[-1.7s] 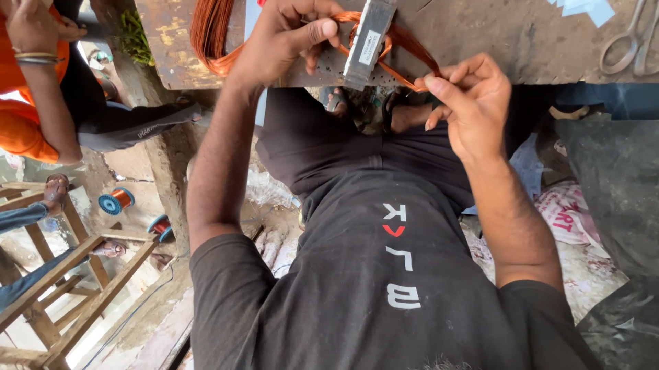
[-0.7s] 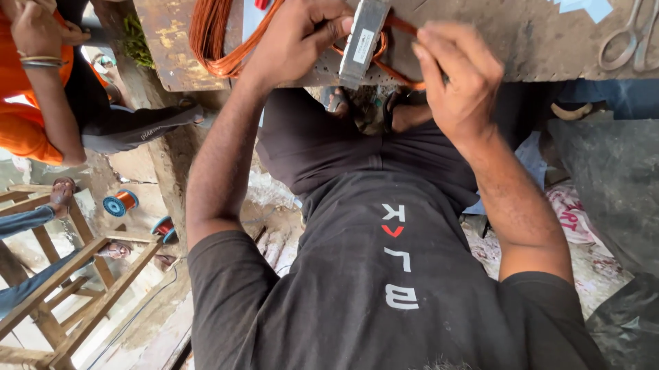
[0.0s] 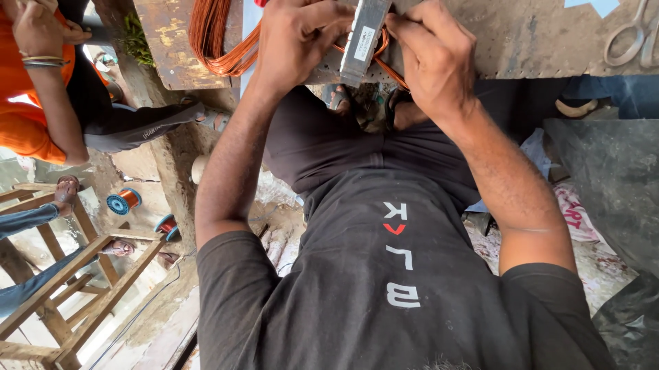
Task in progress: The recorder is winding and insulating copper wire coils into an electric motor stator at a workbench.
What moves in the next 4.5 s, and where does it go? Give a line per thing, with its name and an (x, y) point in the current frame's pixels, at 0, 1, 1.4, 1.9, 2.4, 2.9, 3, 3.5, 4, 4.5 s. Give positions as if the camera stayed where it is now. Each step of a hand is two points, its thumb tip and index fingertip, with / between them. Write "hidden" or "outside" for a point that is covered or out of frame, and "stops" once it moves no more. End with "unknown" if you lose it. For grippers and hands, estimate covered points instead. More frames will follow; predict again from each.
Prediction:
grey metal motor stator with white label: (364, 38) (362, 41) (360, 39) (358, 37) (361, 39) (358, 37) (359, 37) (353, 44) (354, 39) (342, 48)
small copper wire coil: (389, 57) (384, 56) (382, 56) (400, 58) (400, 62) (383, 30) (383, 30) (400, 64) (406, 61) (404, 54)
left hand: (348, 26)/(351, 9) (333, 22)/(345, 9) (344, 10)/(347, 7) (340, 10)/(337, 6) (349, 23)/(345, 15) (342, 9)/(349, 8) (344, 10)/(348, 10) (343, 16)/(333, 15) (378, 32)/(369, 13) (372, 30)/outside
right hand: (395, 25)/(392, 19) (389, 28)/(390, 24) (391, 28)/(392, 25) (426, 39)/(420, 36) (428, 45)/(427, 41) (373, 66)/(374, 62) (373, 73)/(371, 64) (426, 102)/(419, 90) (431, 92)/(427, 81) (450, 78)/(433, 70)

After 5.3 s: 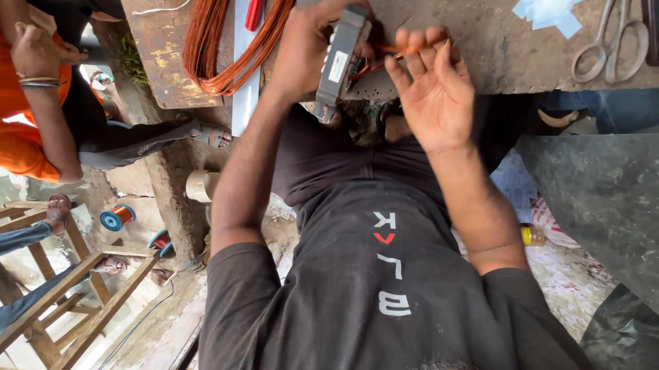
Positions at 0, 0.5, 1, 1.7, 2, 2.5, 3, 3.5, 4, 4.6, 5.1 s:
grey metal motor stator with white label: (342, 59) (359, 59) (361, 62) stops
small copper wire coil: (396, 51) (384, 63) (383, 58) (384, 58) (382, 58) (381, 58) (379, 56) (378, 58) (377, 57) (342, 44) (340, 43)
left hand: (370, 48)/(365, 13) (379, 56)/(377, 37) (346, 53)/(332, 36) (352, 63)/(360, 50) (360, 79)/(368, 65) (352, 69)/(357, 56) (348, 65)/(351, 56) (345, 66)/(350, 59) (339, 61)/(343, 53) (337, 61)/(339, 57) (335, 63)/(333, 58)
right hand: (445, 52)/(431, 42) (375, 98)/(377, 92) (370, 92)/(371, 83) (367, 86)/(365, 73) (367, 89)/(358, 74) (366, 87)/(370, 81) (363, 87)/(367, 79) (363, 86)/(369, 80) (364, 88)/(367, 77) (362, 86)/(365, 77) (362, 87)/(368, 71)

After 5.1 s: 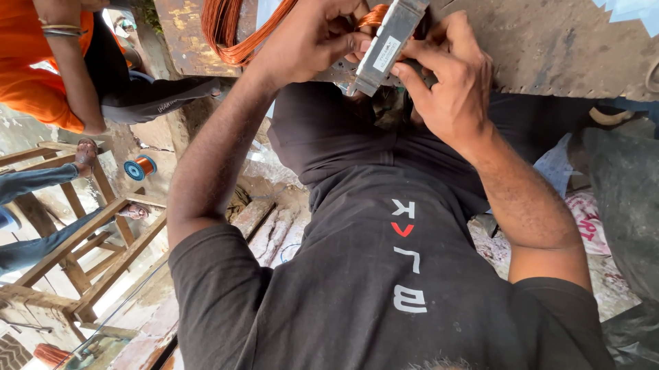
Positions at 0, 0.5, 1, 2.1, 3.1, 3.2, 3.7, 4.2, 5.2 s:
small copper wire coil: (375, 18) (394, 37) (383, 22) (405, 40) (402, 44) (402, 44) (402, 44) (402, 44) (394, 22)
small pale blue insulation paper piece: hidden hidden hidden hidden (429, 140) (427, 139) (419, 78) (403, 69) hidden
left hand: (366, 41)/(365, 34) (383, 45)/(362, 28) (374, 50)/(372, 21) (378, 45)/(383, 2) (415, 136)/(421, 123) (415, 140)/(421, 127) (313, 82)/(314, 75) (331, 48)/(329, 47) (397, 51)/(389, 24)
right hand: (395, 72)/(403, 54) (391, 73)/(397, 60) (406, 69)/(400, 68) unknown

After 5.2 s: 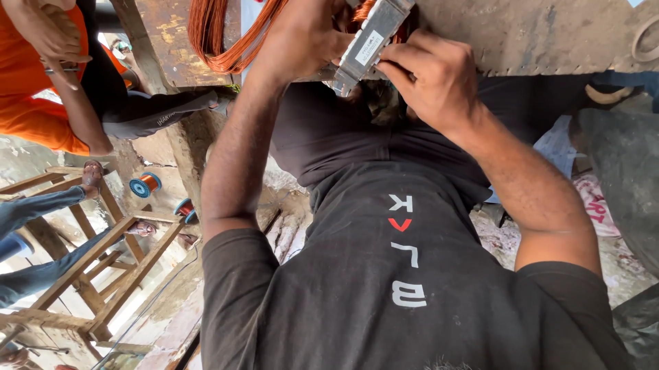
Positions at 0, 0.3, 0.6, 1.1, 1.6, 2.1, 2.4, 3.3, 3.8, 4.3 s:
small copper wire coil: (367, 15) (381, 31) (382, 31) (379, 29) (376, 27) (386, 22) (393, 19) (395, 25) stops
left hand: (375, 44)/(365, 18) (374, 37)/(369, 17) (361, 25)/(360, 22) (358, 28)/(364, 18) (372, 40)/(367, 5) (351, 30)/outside (353, 34)/outside (344, 16)/outside (338, 14)/outside (342, 11)/(344, 1)
right hand: (384, 68)/(389, 56) (390, 66)/(392, 60) (383, 62)/(385, 56) (385, 62)/(382, 57) (391, 63)/(398, 48) (386, 25)/outside (400, 13)/outside (393, 24)/(401, 2) (398, 8)/outside (426, 36)/(410, 16)

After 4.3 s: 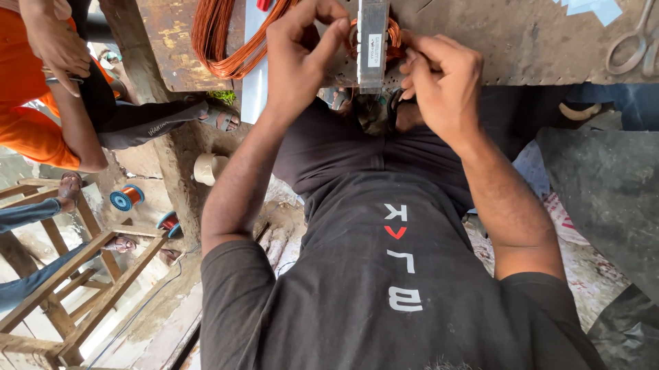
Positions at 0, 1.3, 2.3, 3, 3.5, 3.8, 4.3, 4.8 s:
small copper wire coil: (391, 38) (390, 30) (390, 30) (393, 47) (391, 46) (390, 46) (388, 47) (378, 51)
left hand: (344, 24)/(346, 14) (362, 15)/(362, 44) (370, 30)/(360, 51) (372, 44)/(363, 37) (365, 44)/(362, 21) (363, 39)/(365, 22) (354, 34)/(361, 20) (346, 26)/(349, 19)
right hand: (421, 49)/(406, 30) (399, 55)/(399, 61) (405, 76)/(402, 61) (399, 37)/(401, 30) (399, 29)/(408, 36) (400, 26)/(404, 29) (391, 39)/(394, 27) (377, 50)/(381, 28)

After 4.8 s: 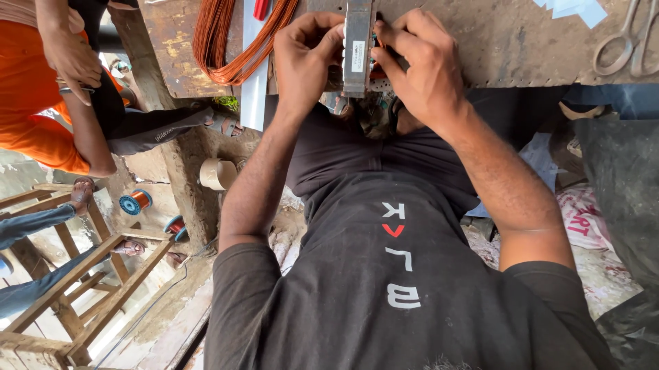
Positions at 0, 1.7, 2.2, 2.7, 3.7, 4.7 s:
grey metal motor stator with white label: (357, 47) (373, 57) (373, 57) (373, 57) (373, 57) (361, 55)
large bundle of copper wire coils: (227, 41) hidden (425, 60) hidden hidden hidden
right hand: (375, 50)/(378, 29) (417, 20)/(413, 3) (460, 28)/(462, 8) outside (432, 45)/(434, 41) (387, 40)/(396, 47)

